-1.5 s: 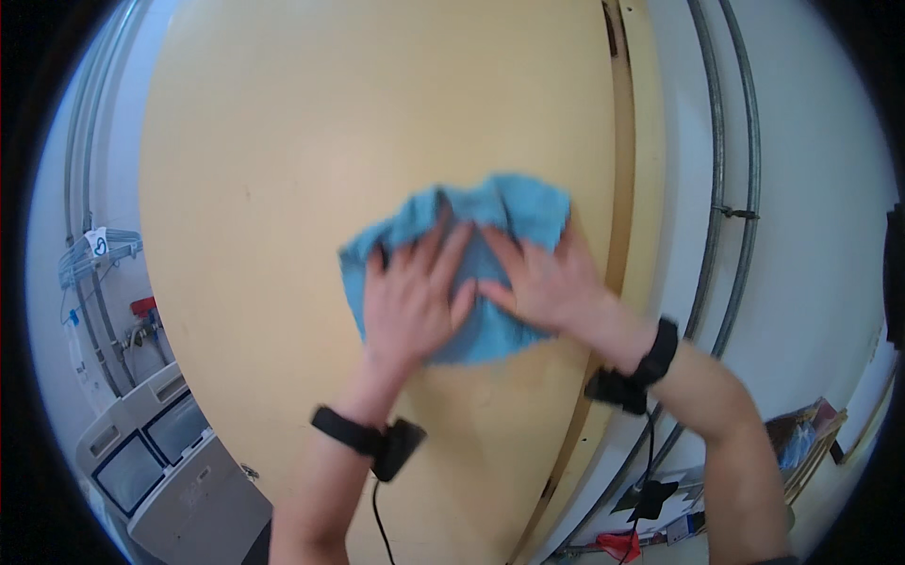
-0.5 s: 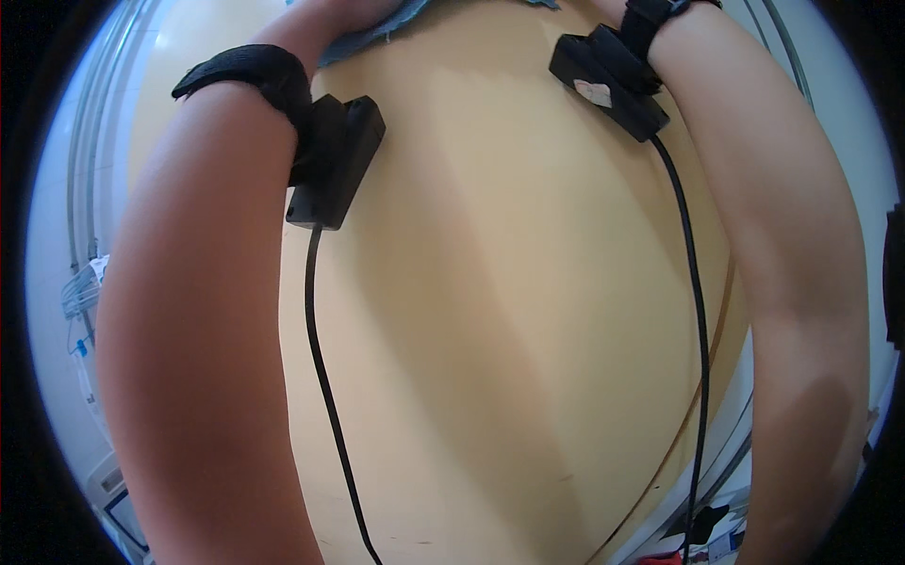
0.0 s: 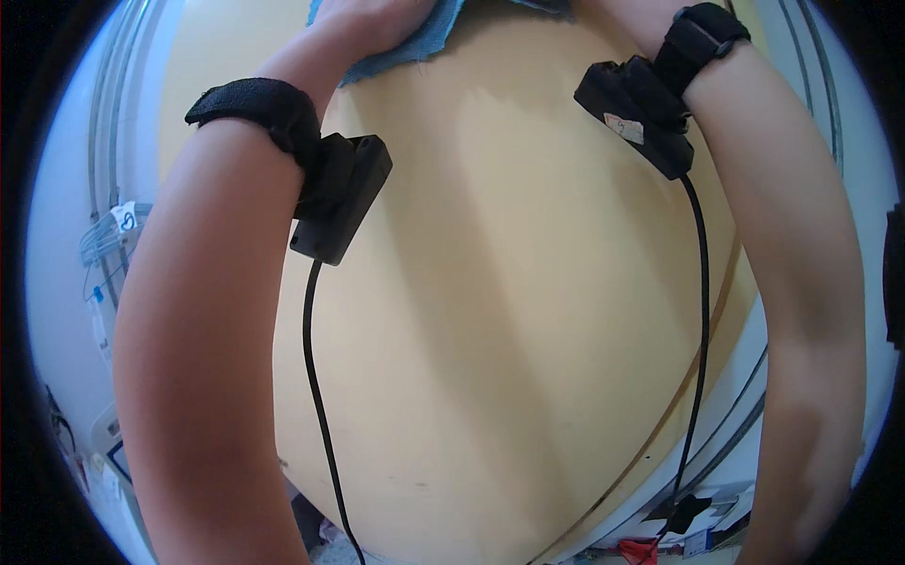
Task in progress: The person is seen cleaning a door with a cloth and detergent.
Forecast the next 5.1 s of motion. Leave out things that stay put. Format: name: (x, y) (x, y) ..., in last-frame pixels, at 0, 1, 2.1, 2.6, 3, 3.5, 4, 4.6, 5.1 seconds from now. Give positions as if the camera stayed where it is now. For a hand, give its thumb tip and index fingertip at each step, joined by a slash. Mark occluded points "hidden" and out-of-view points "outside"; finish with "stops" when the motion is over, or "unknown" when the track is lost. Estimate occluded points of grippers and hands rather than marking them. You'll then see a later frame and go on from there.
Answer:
blue cleaning cloth: (436, 20) (361, 0) (343, 234) (357, 260) (346, 214) (346, 225) (352, 243) (350, 267) (354, 270)
left hand: outside outside (342, 232)/(326, 174) (359, 272)/(337, 221) (349, 214)/(321, 150) (351, 223)/(321, 166) (362, 243)/(332, 183) (359, 269)/(336, 213) (362, 285)/(344, 224)
right hand: outside outside (359, 233)/(372, 170) (385, 268)/(392, 207) (371, 204)/(384, 137) (374, 223)/(378, 162) (378, 232)/(381, 174) (372, 258)/(376, 201) (377, 247)/(383, 194)

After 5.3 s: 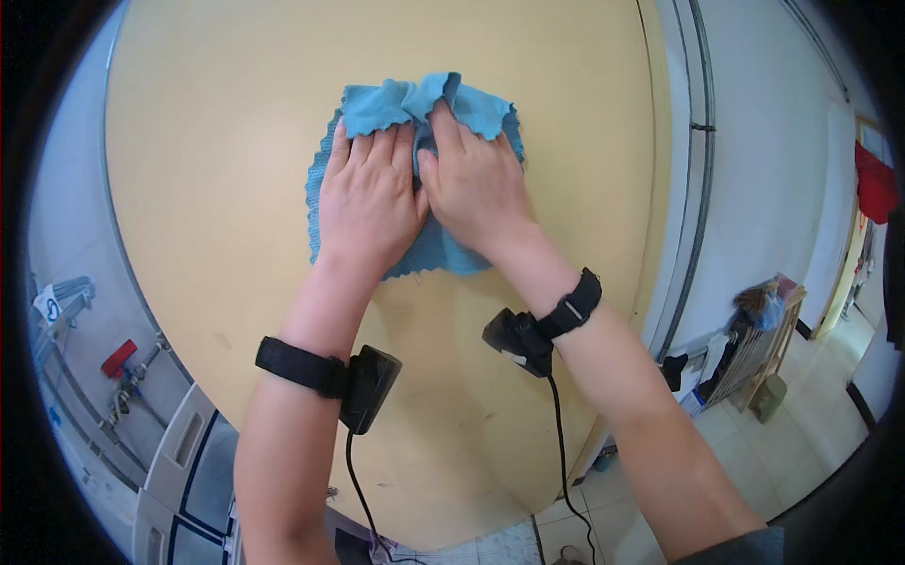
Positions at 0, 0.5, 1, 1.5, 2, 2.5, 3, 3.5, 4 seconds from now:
blue cleaning cloth: (419, 175) (425, 206) (351, 163) (353, 176) (365, 160) (379, 162) (371, 164) (369, 183) (365, 180)
left hand: (431, 174)/(402, 126) (434, 201)/(410, 161) (355, 151)/(321, 109) (366, 172)/(338, 125) (371, 148)/(352, 102) (376, 155)/(358, 110) (360, 143)/(345, 111) (353, 149)/(338, 117) (347, 151)/(336, 121)
right hand: (422, 160)/(439, 109) (433, 183)/(443, 136) (349, 146)/(350, 86) (355, 150)/(355, 101) (368, 133)/(369, 83) (383, 128)/(394, 107) (389, 121)/(383, 109) (382, 137)/(379, 126) (383, 133)/(380, 124)

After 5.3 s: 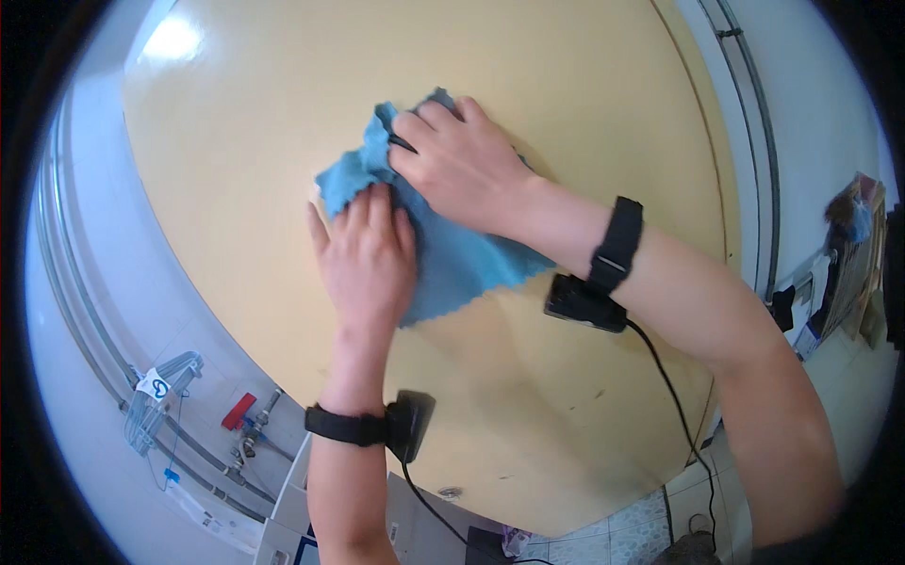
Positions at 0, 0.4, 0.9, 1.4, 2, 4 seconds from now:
blue cleaning cloth: (424, 209) (429, 219) (421, 216) (419, 204) (512, 302) (550, 68)
left hand: (397, 211)/(376, 184) (406, 229)/(387, 198) (398, 224)/(381, 189) (399, 218)/(382, 180) (517, 326)/(492, 298) (532, 17)/outside
right hand: (414, 162)/(413, 157) (422, 173)/(420, 168) (415, 163)/(413, 159) (406, 154)/(405, 150) (523, 312)/(516, 289) (546, 27)/outside

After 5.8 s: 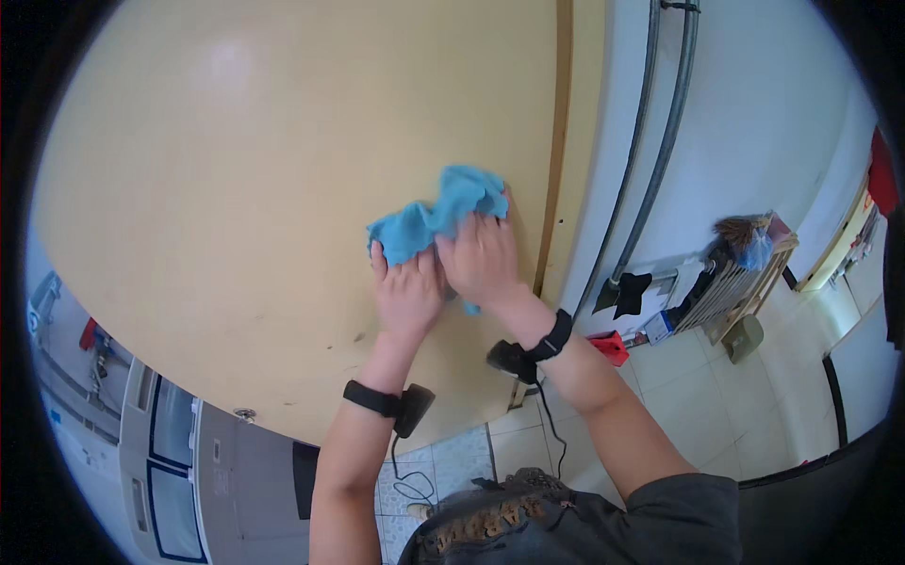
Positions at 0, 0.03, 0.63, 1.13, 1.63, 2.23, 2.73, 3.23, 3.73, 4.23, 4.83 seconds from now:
blue cleaning cloth: (441, 230) (439, 221) (446, 217) (450, 184) (448, 211) (450, 247) (452, 177) (442, 174) (437, 190) (440, 193) (478, 158)
left hand: (436, 259)/(421, 236) (438, 254)/(421, 232) (449, 240)/(439, 209) (450, 214)/(442, 184) (453, 241)/(439, 211) (448, 265)/(441, 231) (453, 197)/(444, 171) (444, 203)/(438, 178) (434, 217)/(426, 179) (434, 225)/(425, 191) (465, 180)/(460, 155)
right hand: (439, 242)/(454, 210) (437, 230)/(452, 198) (452, 229)/(456, 204) (456, 200)/(459, 171) (461, 226)/(458, 202) (460, 263)/(464, 233) (455, 203)/(467, 178) (446, 196)/(454, 166) (448, 214)/(451, 184) (447, 211)/(451, 193) (462, 185)/(494, 163)

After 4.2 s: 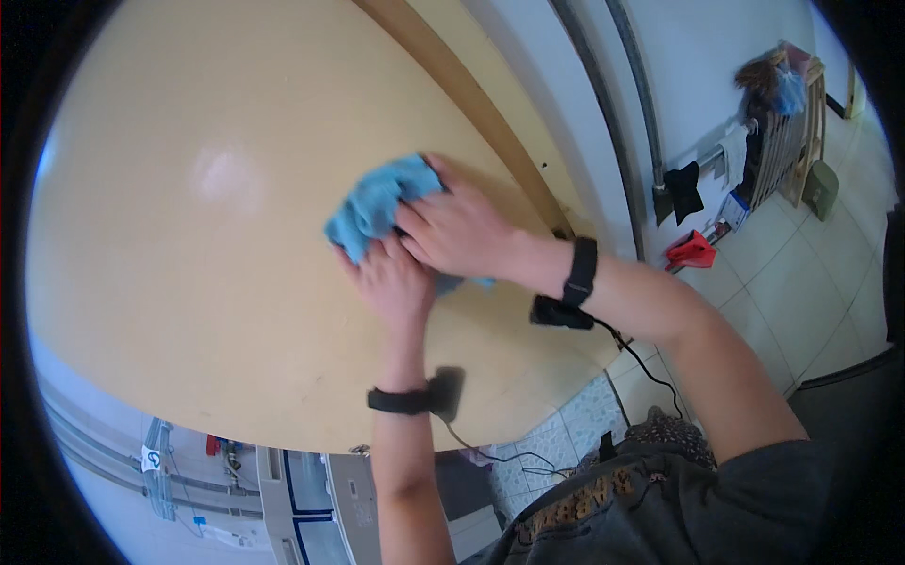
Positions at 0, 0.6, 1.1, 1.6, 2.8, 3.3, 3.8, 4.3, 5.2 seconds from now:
blue cleaning cloth: (396, 215) (407, 164) (211, 7) (179, 33) (295, 251) (123, 301) (145, 341) (190, 407) (358, 426)
left hand: (413, 242)/(388, 216) (404, 194)/(385, 175) outside unknown
right hand: (404, 231)/(400, 212) (407, 197)/(429, 156) unknown

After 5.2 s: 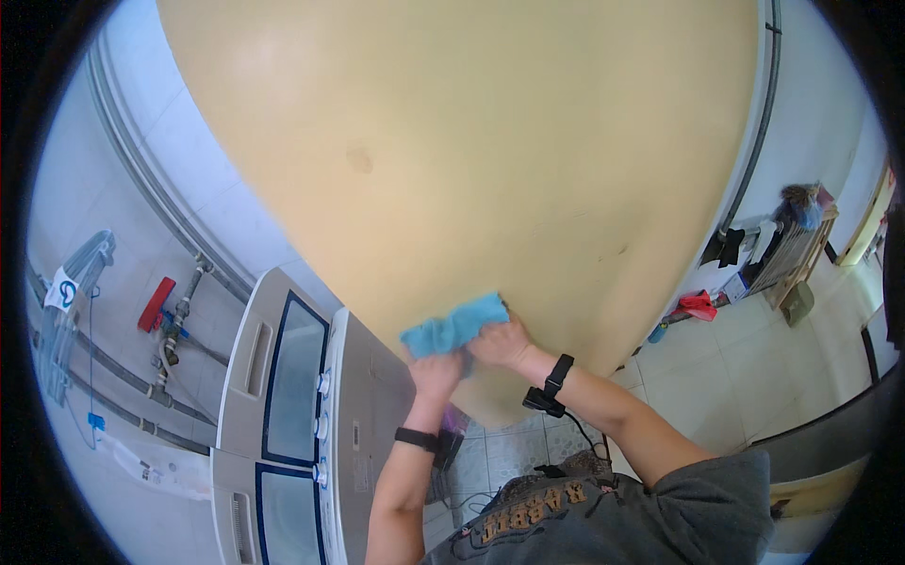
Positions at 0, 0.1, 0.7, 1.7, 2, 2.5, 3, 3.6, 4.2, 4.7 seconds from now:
blue cleaning cloth: (457, 331) (457, 317) (456, 163) (561, 196) (628, 121) (616, 211) (610, 272) (489, 170) (436, 302) (368, 248)
left hand: (459, 346)/(447, 322) (460, 332)/(447, 310) (431, 97)/(398, 58) (566, 210)/(547, 182) (610, 55)/(598, 11) (613, 231)/(605, 199) (609, 286)/(602, 263) (492, 185)/(443, 176) (450, 310)/(411, 314) (385, 266)/(353, 251)

